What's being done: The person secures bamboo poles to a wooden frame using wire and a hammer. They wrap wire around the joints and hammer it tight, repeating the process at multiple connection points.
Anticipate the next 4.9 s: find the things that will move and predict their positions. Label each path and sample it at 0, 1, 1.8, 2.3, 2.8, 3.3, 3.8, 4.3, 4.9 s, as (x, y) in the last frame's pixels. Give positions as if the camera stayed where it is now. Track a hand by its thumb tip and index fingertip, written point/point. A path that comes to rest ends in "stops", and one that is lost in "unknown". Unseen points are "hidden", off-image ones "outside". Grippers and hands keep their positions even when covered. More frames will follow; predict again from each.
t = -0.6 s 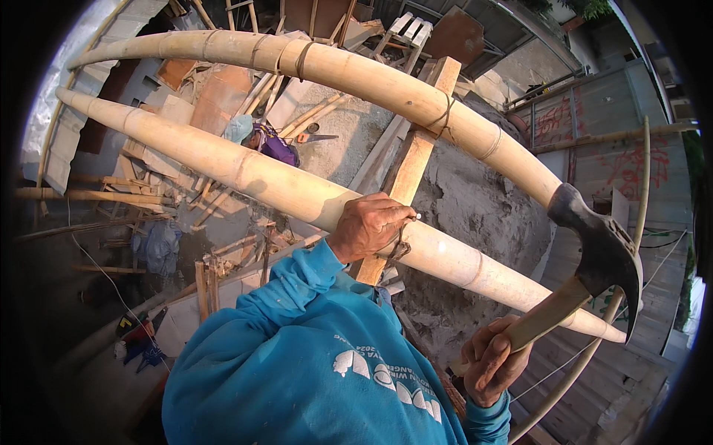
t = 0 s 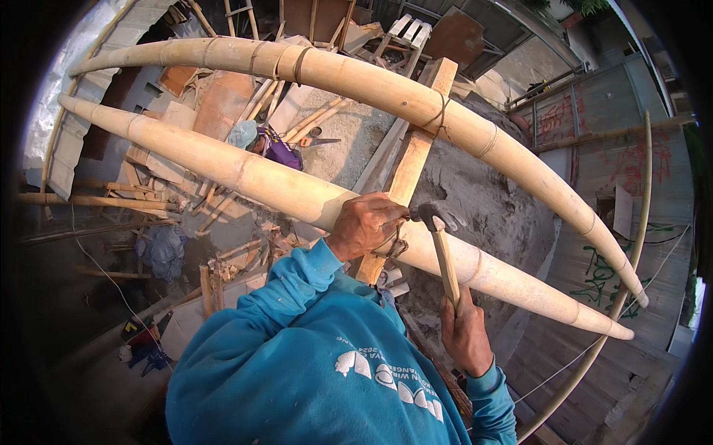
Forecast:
claw hammer with wooden handle: (443, 254) (476, 240) (425, 242) (426, 234) (446, 230) (454, 229) (507, 216) (494, 227) (491, 281)
left hand: (396, 221)/(404, 211) (374, 273)/(378, 261) (375, 272)/(379, 262) (377, 275)/(380, 263) (376, 273)/(380, 259) (372, 267)/(376, 256) (372, 272)/(376, 262) (374, 265)/(378, 256) (324, 242)/(323, 229)
right hand: (451, 304)/(452, 300) (477, 308)/(469, 304) (425, 296)/(431, 294) (431, 289)/(434, 295) (450, 291)/(447, 300) (455, 300)/(451, 309) (483, 301)/(475, 310) (464, 286)/(457, 297) (455, 317)/(451, 324)

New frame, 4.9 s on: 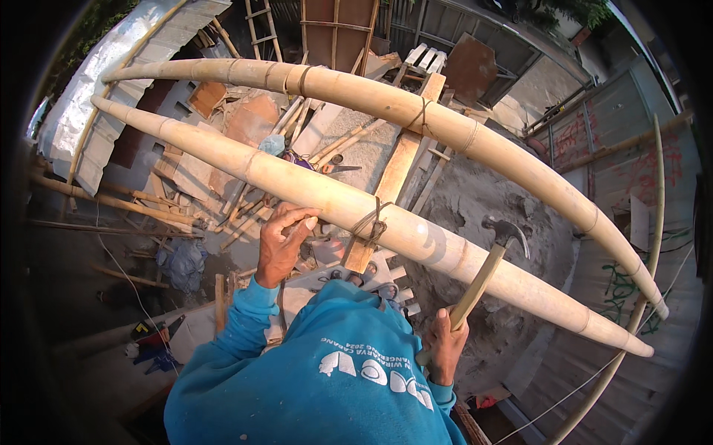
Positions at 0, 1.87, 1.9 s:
claw hammer with wooden handle: (485, 273) (486, 126) (485, 126)
left hand: (316, 220)/(317, 212) (433, 98)/(432, 102) (434, 98)/(432, 102)
right hand: (445, 308)/(443, 319) (480, 165)/(481, 186) (479, 165)/(480, 186)

